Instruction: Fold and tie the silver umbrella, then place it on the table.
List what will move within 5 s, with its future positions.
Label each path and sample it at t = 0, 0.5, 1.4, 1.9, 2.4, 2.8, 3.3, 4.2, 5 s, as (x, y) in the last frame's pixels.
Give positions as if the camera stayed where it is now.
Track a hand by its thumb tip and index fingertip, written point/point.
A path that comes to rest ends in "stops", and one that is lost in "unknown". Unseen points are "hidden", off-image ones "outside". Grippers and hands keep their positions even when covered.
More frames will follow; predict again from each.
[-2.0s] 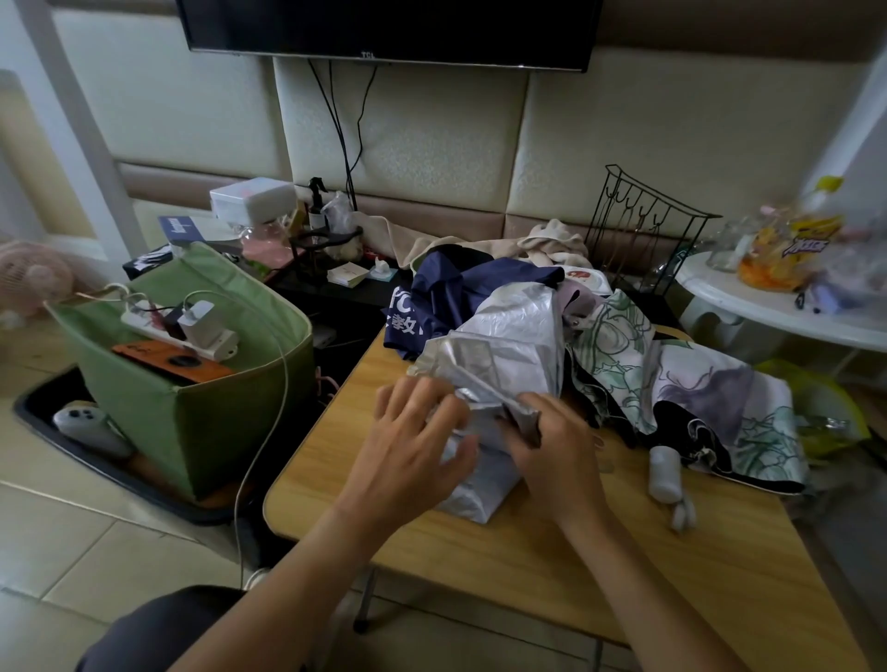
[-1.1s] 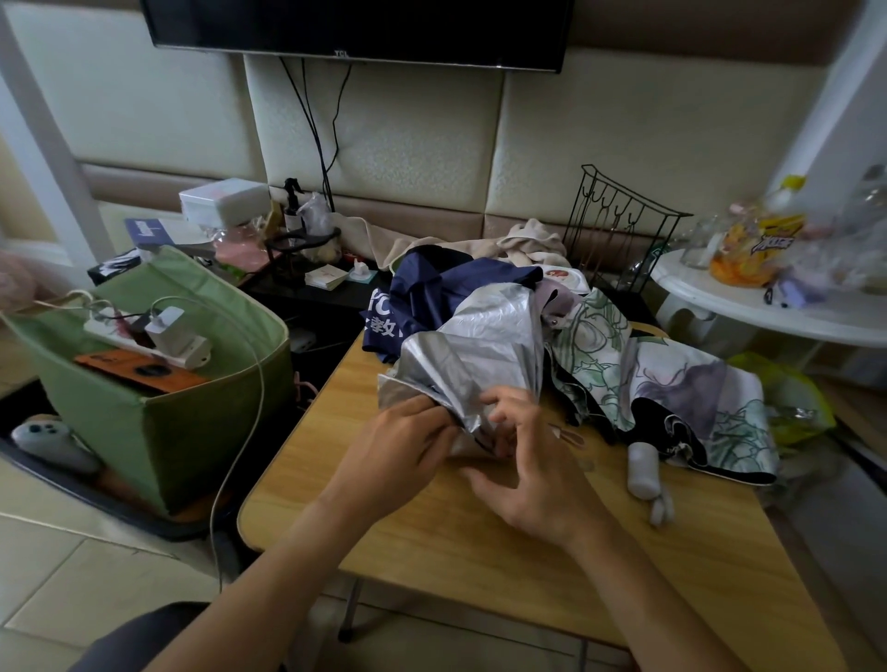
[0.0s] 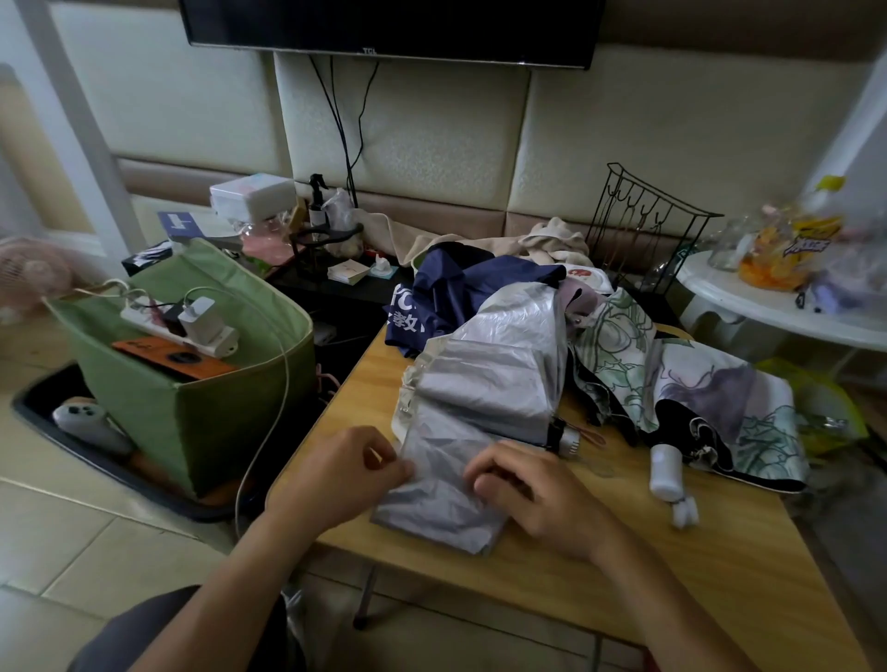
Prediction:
silver folding umbrella: (481, 412) (477, 404) (477, 403) (477, 401) (477, 403) (476, 407) (480, 396) (476, 398) (480, 390)
left hand: (413, 460)/(399, 463) (413, 406)/(394, 403) (411, 359)/(420, 381) (396, 388)/(400, 395) (413, 444)/(397, 457) (376, 512)/(418, 473) (440, 375)/(421, 417) (408, 442)/(405, 431) (472, 431)/(477, 431)
right hand: (468, 479)/(467, 482) (496, 427)/(493, 412) (485, 433)/(481, 414) (475, 453)/(471, 419) (457, 458)/(467, 430) (444, 496)/(449, 443) (470, 447)/(488, 397) (495, 415)/(513, 435) (479, 435)/(490, 402)

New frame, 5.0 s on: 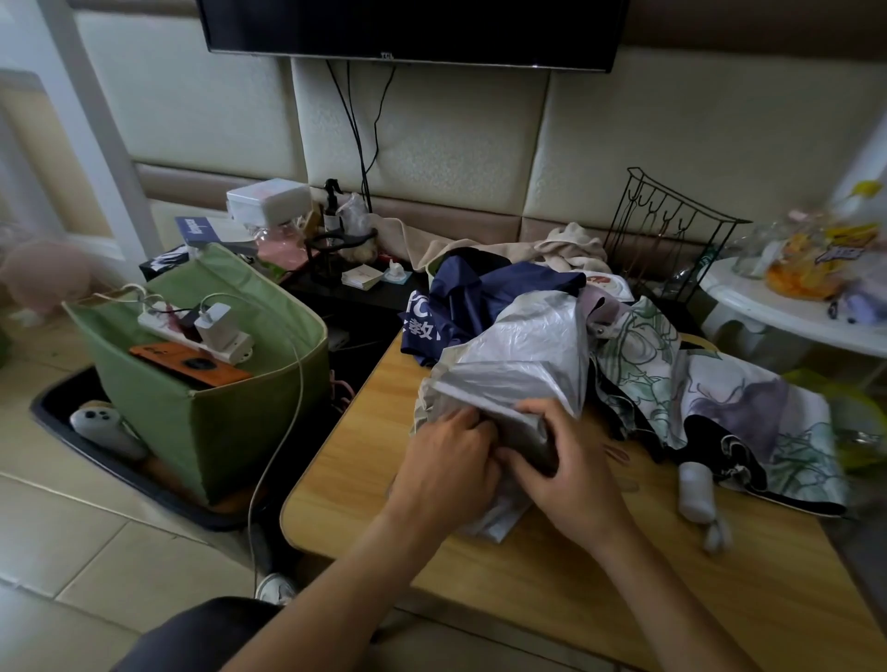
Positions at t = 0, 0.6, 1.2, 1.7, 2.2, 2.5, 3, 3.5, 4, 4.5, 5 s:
silver folding umbrella: (502, 403) (511, 402) (503, 400) (502, 404) (500, 404) (501, 408) (497, 413) (501, 417) stops
left hand: (494, 446)/(497, 445) (486, 438)/(497, 445) (501, 466)/(503, 428) (492, 474)/(481, 446) (517, 497)/(493, 444) (476, 468)/(477, 446) (443, 400)/(449, 411) (408, 423)/(411, 403) (418, 513)/(409, 452) (407, 463)/(412, 463) (423, 397)/(458, 470)
right hand: (501, 450)/(513, 416) (526, 420)/(536, 398) (506, 440)/(530, 398) (509, 446)/(534, 410) (503, 443)/(520, 403) (518, 473)/(512, 452) (489, 512)/(477, 468) (475, 533)/(456, 480) (471, 539)/(464, 491) (497, 482)/(508, 475) (499, 454)/(501, 462)

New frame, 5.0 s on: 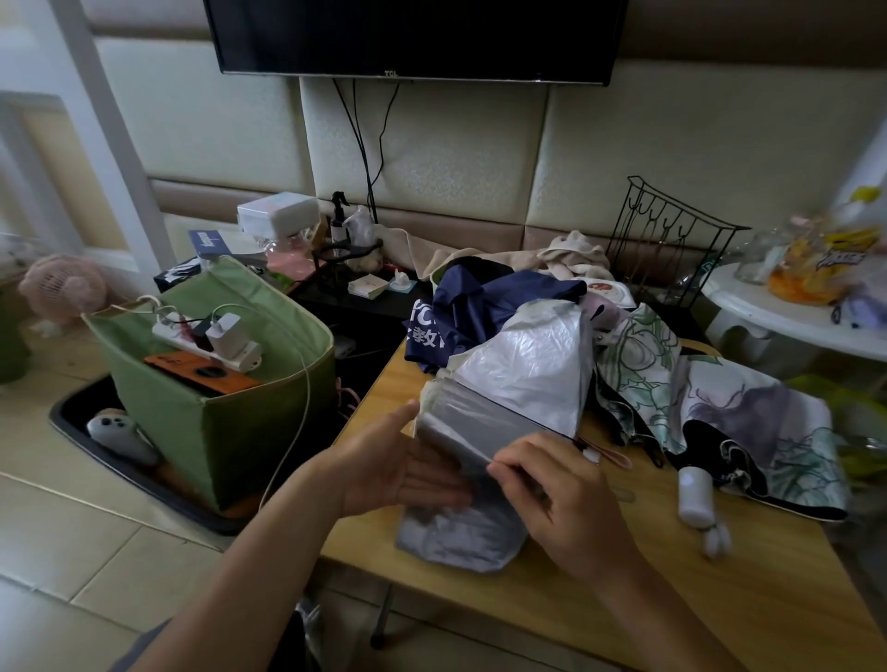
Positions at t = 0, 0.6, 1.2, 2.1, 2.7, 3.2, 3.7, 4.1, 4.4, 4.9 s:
silver folding umbrella: (499, 425) (497, 425) (498, 426) (495, 428) (495, 426) (491, 433) (489, 438) stops
left hand: (425, 404)/(459, 474) (461, 418)/(474, 423) (450, 418)/(415, 388) (502, 528)/(502, 459) (510, 502)/(506, 457) (450, 378)/(469, 379) (467, 424)/(464, 419) (451, 465)/(442, 420) (434, 503)/(446, 460) (422, 519)/(419, 513)
right hand: (496, 458)/(499, 466) (504, 513)/(498, 490) (477, 547)/(467, 530) (546, 438)/(540, 431) (536, 413)/(543, 413) (518, 448)/(531, 433) (522, 469)/(529, 449) (542, 489)/(546, 479) (519, 533)/(531, 494) (524, 543)/(526, 537)

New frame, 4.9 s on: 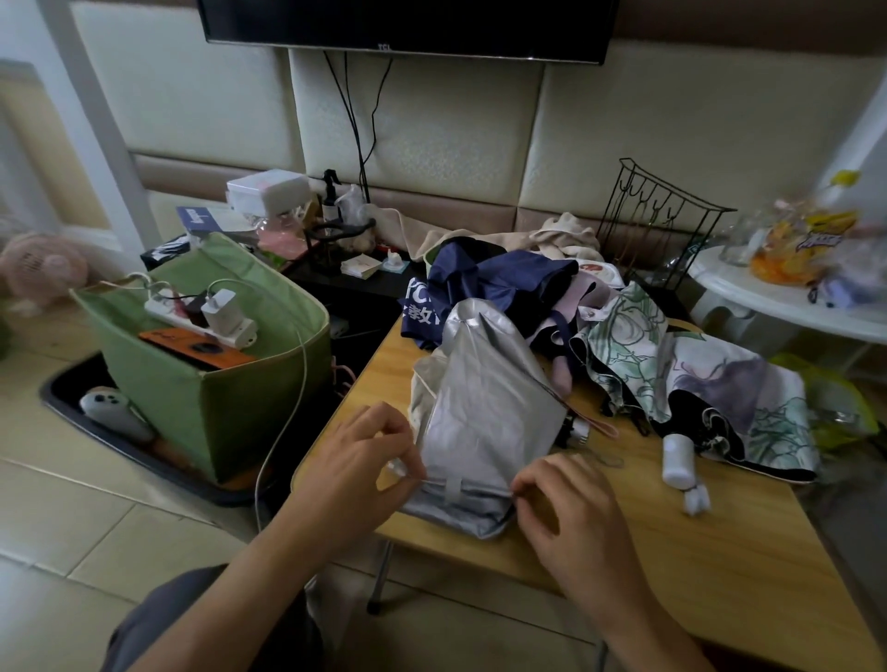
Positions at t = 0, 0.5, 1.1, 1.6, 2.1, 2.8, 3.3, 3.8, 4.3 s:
left hand: (423, 481)/(420, 475) (420, 506)/(436, 488) (423, 485)/(461, 470) (424, 468)/(458, 469) (451, 489)/(451, 474) (447, 481)/(465, 451) (456, 500)/(463, 448) (443, 502)/(455, 452) (444, 496)/(460, 452)
right hand: (519, 503)/(521, 496) (507, 518)/(497, 515) (468, 534)/(481, 506) (454, 517)/(457, 510) (447, 540)/(467, 533) (451, 594)/(441, 594) (485, 520)/(482, 538) (463, 526)/(477, 511) (435, 528)/(472, 502)

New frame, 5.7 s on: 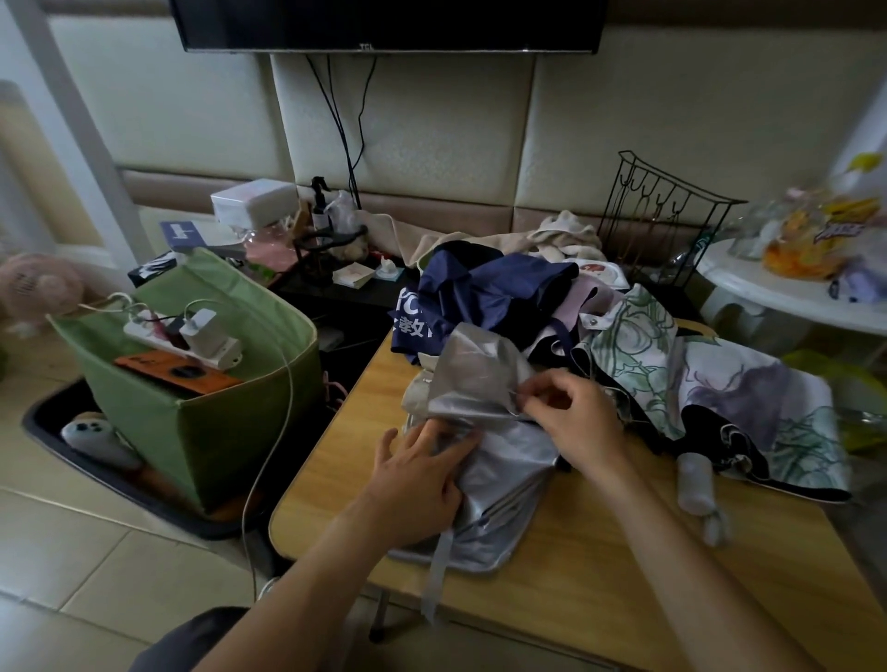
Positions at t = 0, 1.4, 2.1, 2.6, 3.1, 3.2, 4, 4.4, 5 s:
silver folding umbrella: (480, 434) (471, 449) (473, 454) (473, 454) (473, 454) (474, 454) (471, 457) (473, 456) (483, 446)
left hand: (457, 480)/(479, 432) (468, 431)/(471, 418) (453, 433)/(454, 435) (449, 432)/(464, 424) (467, 438)/(468, 439) (481, 458)/(484, 443) (423, 418)/(420, 400) (418, 470)/(413, 436) (470, 505)/(479, 449)
right hand: (520, 400)/(521, 395) (508, 448)/(519, 447) (523, 445)/(528, 433) (522, 456)/(533, 437) (514, 465)/(531, 453) (514, 467)/(528, 454) (510, 482)/(523, 487) (502, 534)/(508, 529) (499, 506)/(501, 506)

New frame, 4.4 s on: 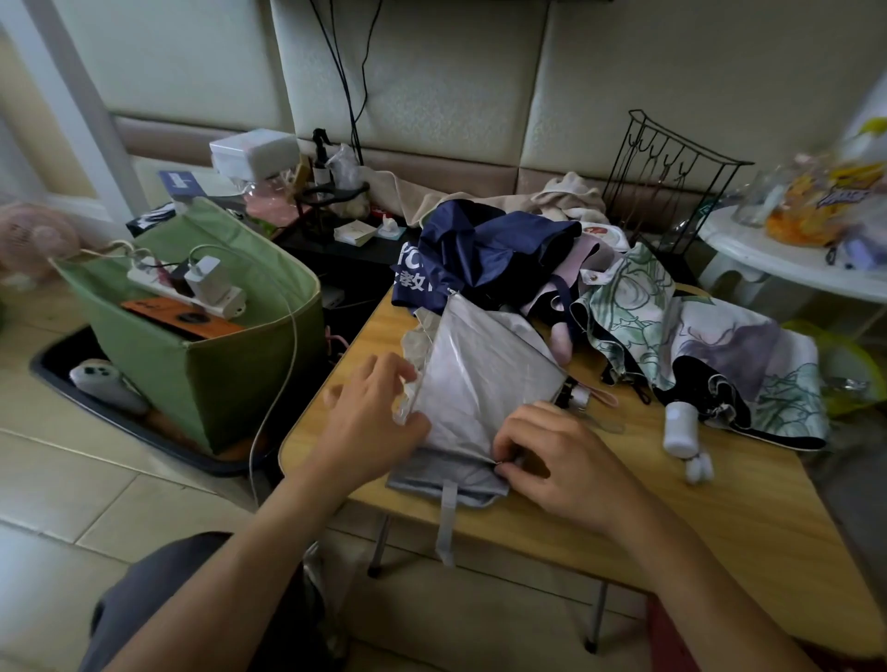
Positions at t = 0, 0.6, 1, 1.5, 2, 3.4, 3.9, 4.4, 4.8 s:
left hand: (420, 406)/(416, 375) (468, 439)/(478, 392) (469, 439)/(480, 394) (469, 441)/(481, 391) (471, 440)/(479, 395) (449, 347)/(441, 319) (456, 316)/(443, 326) (442, 344)/(433, 334) (436, 355)/(434, 341)
right hand: (497, 466)/(503, 461) (495, 441)/(497, 441) (558, 340)/(557, 353) (509, 358)/(514, 347) (485, 358)/(491, 344) (526, 353)/(535, 350) (522, 360)/(538, 346) (550, 338)/(568, 318) (547, 312)/(543, 327)

